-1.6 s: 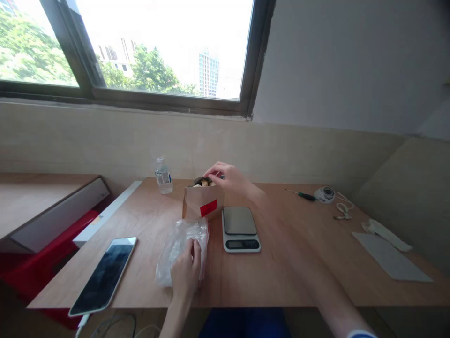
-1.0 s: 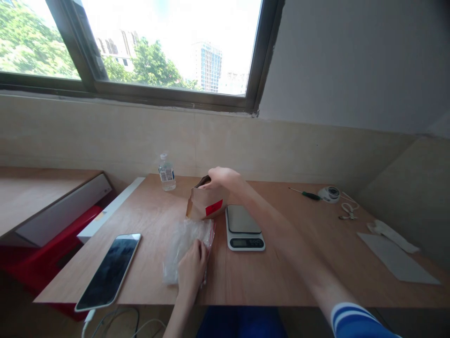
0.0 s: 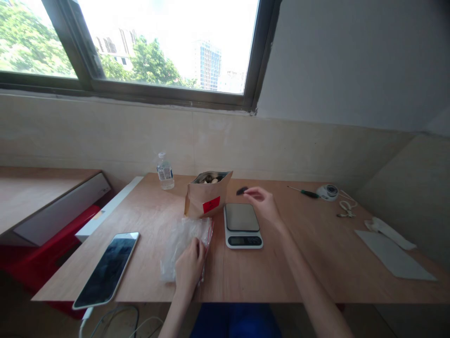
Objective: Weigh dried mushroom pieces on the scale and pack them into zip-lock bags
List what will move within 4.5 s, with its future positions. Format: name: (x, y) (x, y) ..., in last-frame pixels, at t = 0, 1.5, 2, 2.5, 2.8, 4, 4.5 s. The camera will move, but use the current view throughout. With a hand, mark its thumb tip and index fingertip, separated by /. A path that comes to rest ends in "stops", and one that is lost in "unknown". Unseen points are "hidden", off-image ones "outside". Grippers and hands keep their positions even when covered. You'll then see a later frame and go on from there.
brown paper pouch with red label: (207, 195) (207, 195) (209, 196) (214, 199) (222, 197) stops
dark dried mushroom piece: (242, 191) (253, 215) stops
handful of dried mushroom pieces: hidden hidden hidden hidden (213, 180) (243, 213) (243, 214)
right hand: (246, 194)/(245, 193) (284, 232)/(279, 231) (283, 231)/(279, 230) (283, 230)/(279, 230) (283, 231)/(279, 231) (247, 218)/(249, 213) (253, 218)/(254, 213)

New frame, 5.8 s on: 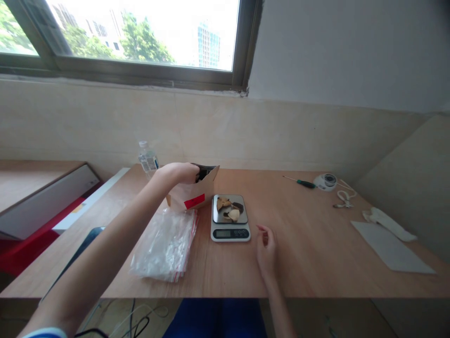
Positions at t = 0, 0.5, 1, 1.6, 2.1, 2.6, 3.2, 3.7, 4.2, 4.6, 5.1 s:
dark dried mushroom piece: (238, 207) (238, 207) (238, 207) (238, 207) (238, 207) (238, 207) (238, 207) (238, 207) (238, 207) (242, 205) (268, 218)
small bunch of pale dried mushroom pieces: hidden hidden hidden (206, 155) (216, 212) (221, 214) stops
clear zip-lock bag: (165, 243) (165, 243) (165, 243) (165, 243) (165, 243) (165, 243) (166, 238) (184, 233) (168, 238) (165, 240) (171, 240)
right hand: (261, 233)/(258, 227) (262, 232)/(258, 228) (262, 232)/(257, 229) (262, 232)/(257, 230) (261, 232)/(257, 230) (261, 232)/(256, 230) (261, 233)/(256, 231) (235, 241)/(230, 236) (241, 200)/(234, 202) (243, 204)/(240, 203) (266, 223)/(264, 217)

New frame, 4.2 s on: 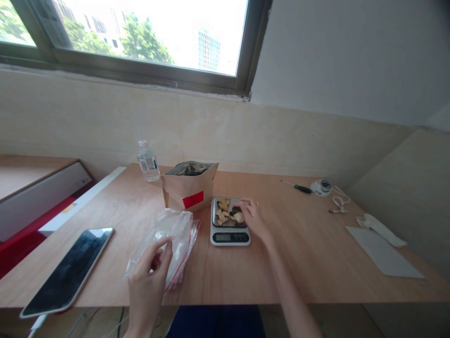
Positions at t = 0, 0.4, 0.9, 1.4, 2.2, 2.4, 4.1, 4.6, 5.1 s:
dark dried mushroom piece: (237, 209) (242, 209) (268, 222) stops
handful of dried mushroom pieces: (230, 210) (230, 210) (230, 210) (230, 210) (230, 210) (230, 212) (209, 242) (209, 243) (214, 240)
small bunch of pale dried mushroom pieces: (222, 217) (222, 217) (222, 217) (222, 217) (222, 217) (222, 217) (207, 250) (208, 249) (213, 246)
clear zip-lock bag: (169, 241) (165, 243) (171, 244) (184, 238) (188, 243) (198, 242) (206, 244) (208, 244) (212, 246)
left hand: (171, 249)/(170, 243) (168, 248)/(167, 243) (174, 248)/(173, 244) (190, 239)/(189, 229) (187, 233)/(186, 233) (197, 231)/(199, 232) (196, 229)/(197, 227) (198, 227)/(201, 227) (196, 231)/(200, 226)
right hand: (242, 203)/(234, 206) (243, 207)/(240, 206) (265, 227)/(263, 221) (237, 245)/(231, 242) (238, 226)/(237, 215) (237, 220)/(236, 212) (222, 209)/(221, 199) (228, 204)/(225, 194) (226, 253)/(236, 225)

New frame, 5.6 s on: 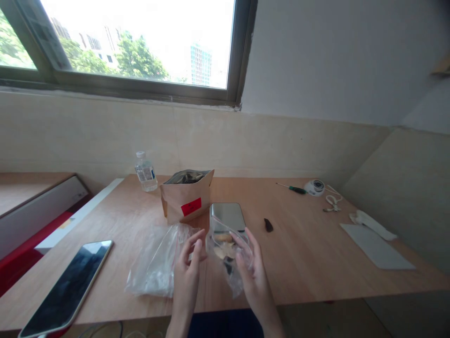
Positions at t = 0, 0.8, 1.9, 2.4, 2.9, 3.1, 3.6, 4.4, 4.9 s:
handful of dried mushroom pieces: (225, 246) (228, 267) (231, 266) (231, 262) (230, 262) (230, 263) (230, 265) (227, 266) (224, 272)
small bunch of pale dried mushroom pieces: (223, 253) (227, 276) (232, 273) (230, 271) (230, 271) (229, 271) (230, 273) (227, 273) (225, 272)
clear zip-lock bag: (226, 254) (229, 266) (230, 264) (231, 262) (231, 262) (230, 262) (230, 265) (227, 266) (222, 271)
left hand: (203, 240)/(205, 231) (210, 241)/(213, 248) (205, 249)/(208, 248) (212, 249)/(215, 249) (212, 251)/(214, 249) (215, 252)/(216, 248) (214, 255)/(215, 254) (215, 256)/(217, 256) (220, 261)/(224, 261)
right hand: (239, 252)/(246, 229) (256, 248)/(241, 257) (260, 248)/(255, 249) (253, 248)/(250, 247) (254, 250)/(251, 250) (249, 250)/(246, 250) (248, 251)/(245, 250) (245, 251)/(244, 243) (232, 252)/(227, 265)

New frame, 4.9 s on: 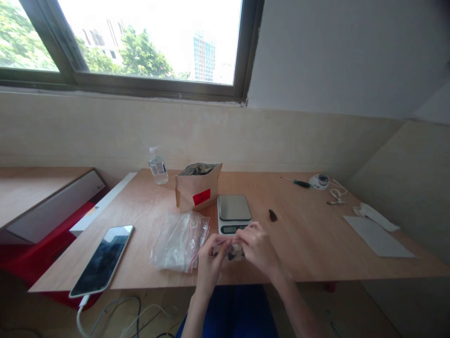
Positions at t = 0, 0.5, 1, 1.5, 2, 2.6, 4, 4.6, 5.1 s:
brown paper pouch with red label: (198, 187) (198, 187) (198, 187) (198, 187) (198, 187) (198, 187) (193, 190) (189, 192) (189, 192)
dark dried mushroom piece: (273, 215) (273, 215) (273, 215) (273, 215) (273, 215) (258, 203) (224, 202) stops
handful of dried mushroom pieces: (233, 250) (233, 244) (230, 242) (239, 242) (256, 217) (268, 198) stops
small bunch of pale dried mushroom pieces: (234, 251) (233, 250) (231, 249) (243, 248) (260, 219) (271, 200) stops
clear zip-lock bag: (231, 249) (233, 244) (230, 241) (238, 241) (255, 215) (267, 198) stops
handful of dried mushroom pieces: hidden hidden hidden hidden hidden hidden (196, 171) (187, 160) (241, 201)
left hand: (230, 242)/(233, 242) (223, 237)/(226, 237) (209, 231)/(213, 231) (215, 230)/(219, 227) (203, 229)/(209, 229) (191, 175)/(197, 171) (190, 178)/(203, 172) (188, 170)/(198, 159) (243, 208)/(251, 195)
right hand: (239, 235)/(235, 246) (244, 233)/(239, 238) (249, 232)/(247, 215) (247, 228)/(243, 220) unknown

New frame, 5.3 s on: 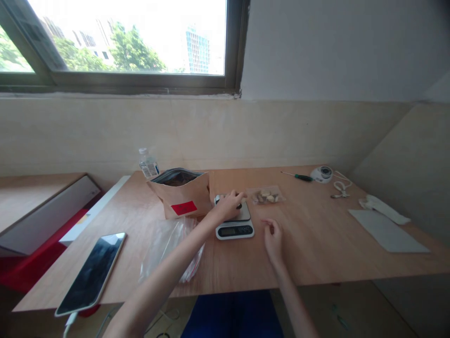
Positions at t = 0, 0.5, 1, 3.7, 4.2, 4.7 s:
left hand: (237, 210)/(246, 198) (244, 201)/(242, 195) (241, 193)/(238, 190) (196, 187)/(196, 183) (195, 188)/(194, 185) unknown

